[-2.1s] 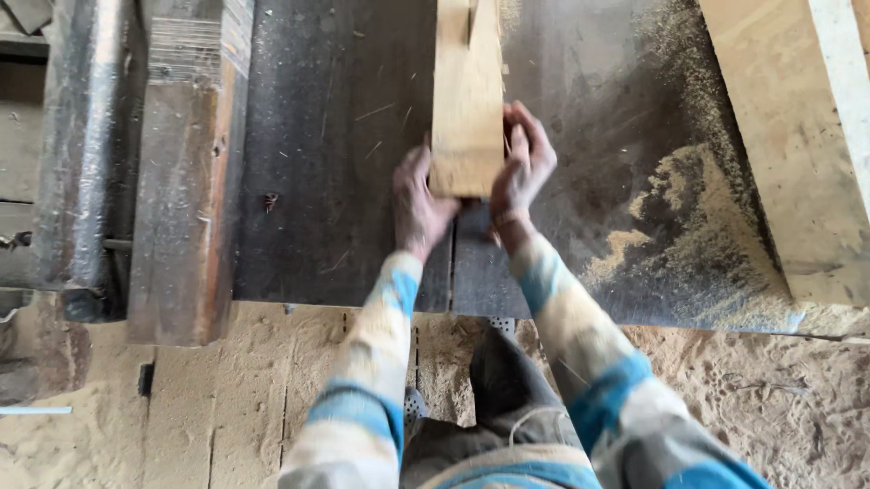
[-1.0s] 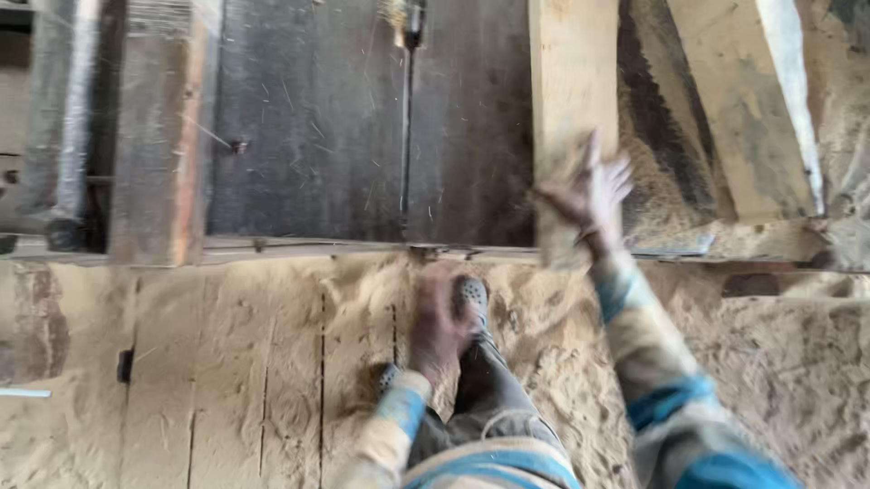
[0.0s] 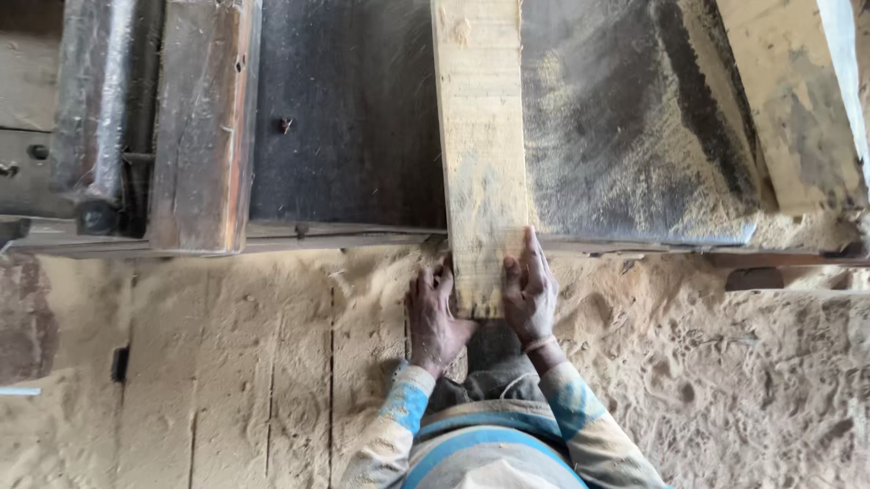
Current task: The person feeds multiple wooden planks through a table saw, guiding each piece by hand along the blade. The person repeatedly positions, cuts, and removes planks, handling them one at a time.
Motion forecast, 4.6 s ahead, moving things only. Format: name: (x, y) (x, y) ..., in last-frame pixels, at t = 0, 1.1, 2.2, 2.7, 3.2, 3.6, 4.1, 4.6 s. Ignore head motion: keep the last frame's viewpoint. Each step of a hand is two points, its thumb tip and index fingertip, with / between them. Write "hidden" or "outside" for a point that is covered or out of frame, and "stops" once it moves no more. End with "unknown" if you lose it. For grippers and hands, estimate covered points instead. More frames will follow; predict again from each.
long pale plank with grey smudge: (483, 149) outside (469, 158) (478, 40) outside hidden hidden hidden
pale plank with dark pitted end: (799, 102) (799, 102) (799, 102) (799, 102) (799, 102) (751, 79) (675, 112) (507, 215)
left hand: (483, 320)/(457, 268) (467, 160)/(442, 129) (466, 334)/(439, 279) (461, 166)/(444, 112) (467, 168)/(447, 154) (477, 204)/(465, 181) (496, 244)/(479, 225) (530, 431)/(465, 328)
right hand: (510, 256)/(534, 224) outside (493, 271)/(505, 242) (514, 96)/(513, 77) (764, 58)/(808, 21) (745, 69)/(816, 26) (678, 116)/(712, 114) (489, 247)/(571, 222)

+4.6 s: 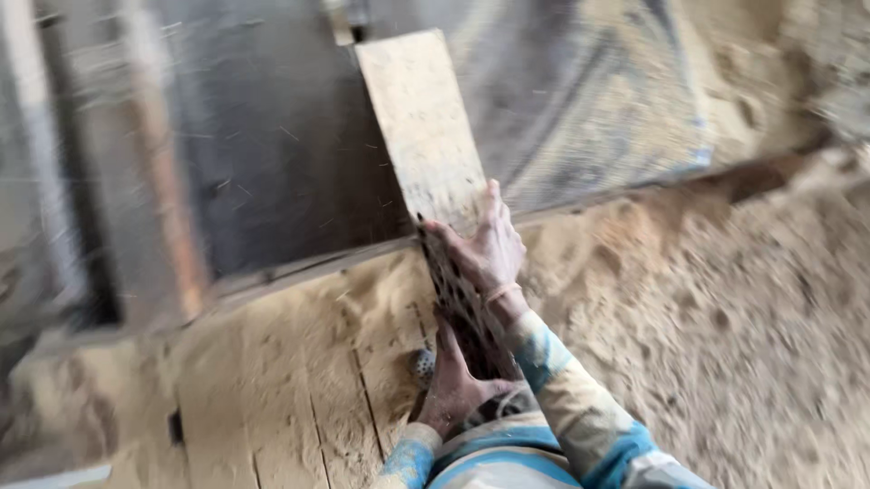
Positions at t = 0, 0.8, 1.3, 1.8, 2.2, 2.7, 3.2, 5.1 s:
pale plank with dark pitted end: (442, 190) (387, 114) (386, 37) outside (409, 99) (401, 184) (372, 82) hidden
left hand: (516, 381)/(435, 305) (462, 278)/(381, 207) (433, 143)/(358, 92) (408, 170)/(369, 146) (455, 244)/(382, 202) (460, 340)/(389, 293) (425, 212)/(349, 160) (590, 140)/(567, 105)
right hand: (428, 224)/(501, 178) (436, 194)/(448, 151) (431, 45)/(430, 25) outside (453, 140)/(450, 123) (447, 275)/(451, 243) (420, 122)/(414, 114) outside

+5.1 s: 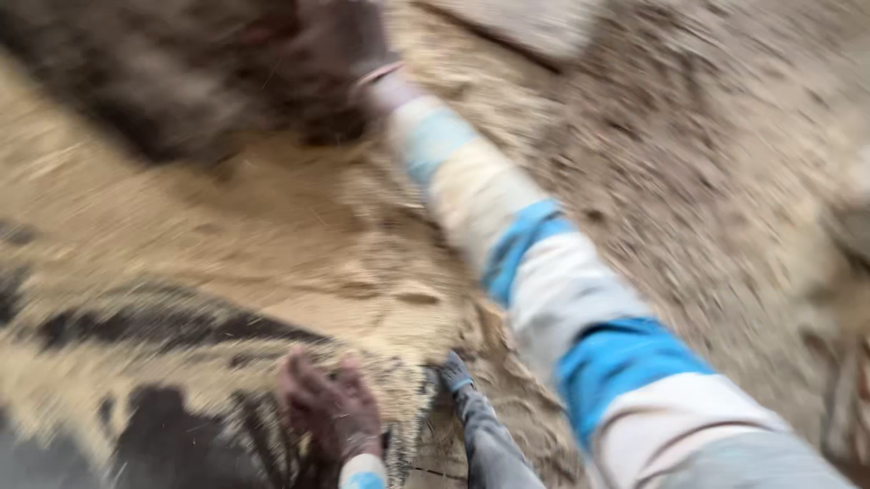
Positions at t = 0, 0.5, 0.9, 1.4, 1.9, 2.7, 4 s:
large dark pitted wood chunk: (190, 68) (346, 211) (331, 270) (314, 342) (265, 370) outside outside
left hand: (350, 355)/(298, 346) (341, 345)/(291, 334) (447, 269)/(415, 254) (393, 312)/(397, 300) (286, 461)/(303, 428) outside outside
right hand: (245, 23)/outside (409, 217)/(439, 207) (413, 308)/(423, 300) (381, 345)/(395, 324) outside/(371, 437) outside outside

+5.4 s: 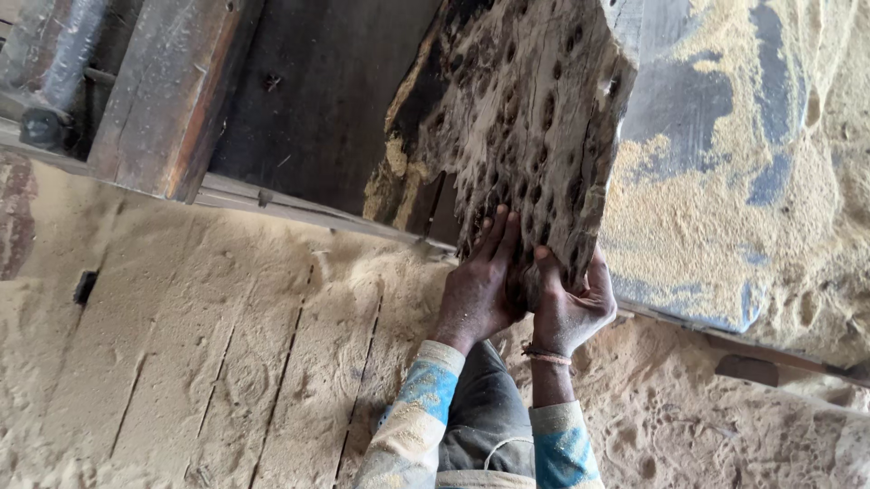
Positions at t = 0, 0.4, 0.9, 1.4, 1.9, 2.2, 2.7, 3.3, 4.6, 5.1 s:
large dark pitted wood chunk: (523, 122) (533, 59) (565, 1) (598, 9) (503, 228) (468, 215) (487, 177) (509, 143) (531, 44) outside
left hand: (524, 299)/(508, 212) (541, 249)/(524, 148) (541, 128)/(528, 73) (505, 235)/(479, 185) (457, 440)/(408, 348) (451, 420)/(394, 322) (459, 376)/(436, 297) (470, 338)/(456, 258) (518, 193)/(484, 109) (481, 192)/(460, 150)
right hand: (547, 250)/(582, 233) (562, 183)/(593, 165) (584, 57)/(598, 61) (582, 56)/(593, 44) (469, 414)/(505, 385) (449, 384)/(506, 348) (467, 337)/(526, 305) (495, 288)/(547, 257) (531, 121)/(576, 97) outside

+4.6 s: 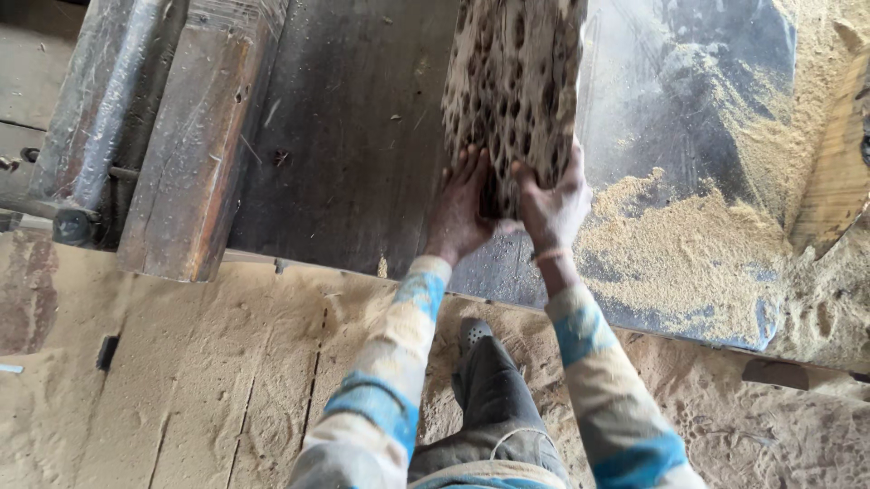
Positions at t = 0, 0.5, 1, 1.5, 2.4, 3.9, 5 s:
large dark pitted wood chunk: (517, 88) (545, 17) (533, 89) (449, 323) (459, 250) (482, 137) (835, 192)
tapered pale slab with pitted edge: hidden hidden hidden hidden (802, 229) (802, 229) (823, 213)
left hand: (519, 229)/(478, 151) (483, 233)/(458, 195) (494, 275)/(440, 212) (460, 465)/(399, 384) (463, 394)/(420, 309) (485, 228)/(440, 145) (462, 250)/(448, 219)
right hand: (524, 162)/(567, 134) (551, 23)/outside (528, 154)/(567, 117) (439, 440)/(491, 404) (453, 357)/(508, 323) (485, 164)/(532, 131) (774, 212)/outside

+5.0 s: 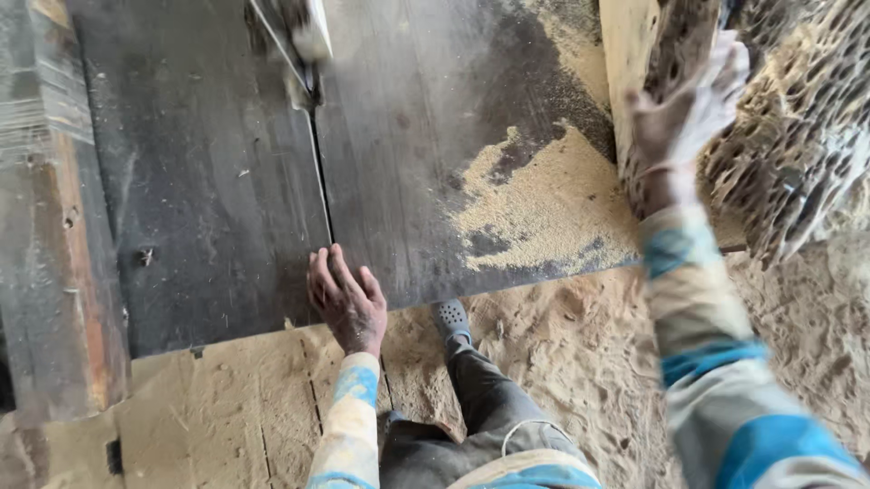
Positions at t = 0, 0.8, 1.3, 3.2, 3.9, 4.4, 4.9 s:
tapered pale slab with pitted edge: (659, 82) (388, 306) (266, 348) (539, 174) (224, 471) (225, 281) (186, 172)
left hand: (362, 263)/(333, 241) (468, 394)/(461, 356) (411, 380)/(391, 360) (479, 320)/(493, 306) (309, 477)/(296, 434) (286, 328)/(253, 320) (237, 211)/(209, 199)
right hand: (636, 85)/(730, 40) (402, 297)/(449, 256) (362, 386)/(383, 309) (506, 222)/(597, 190) (306, 449)/(342, 351) (391, 272)/(410, 227) (398, 262)/(410, 208)

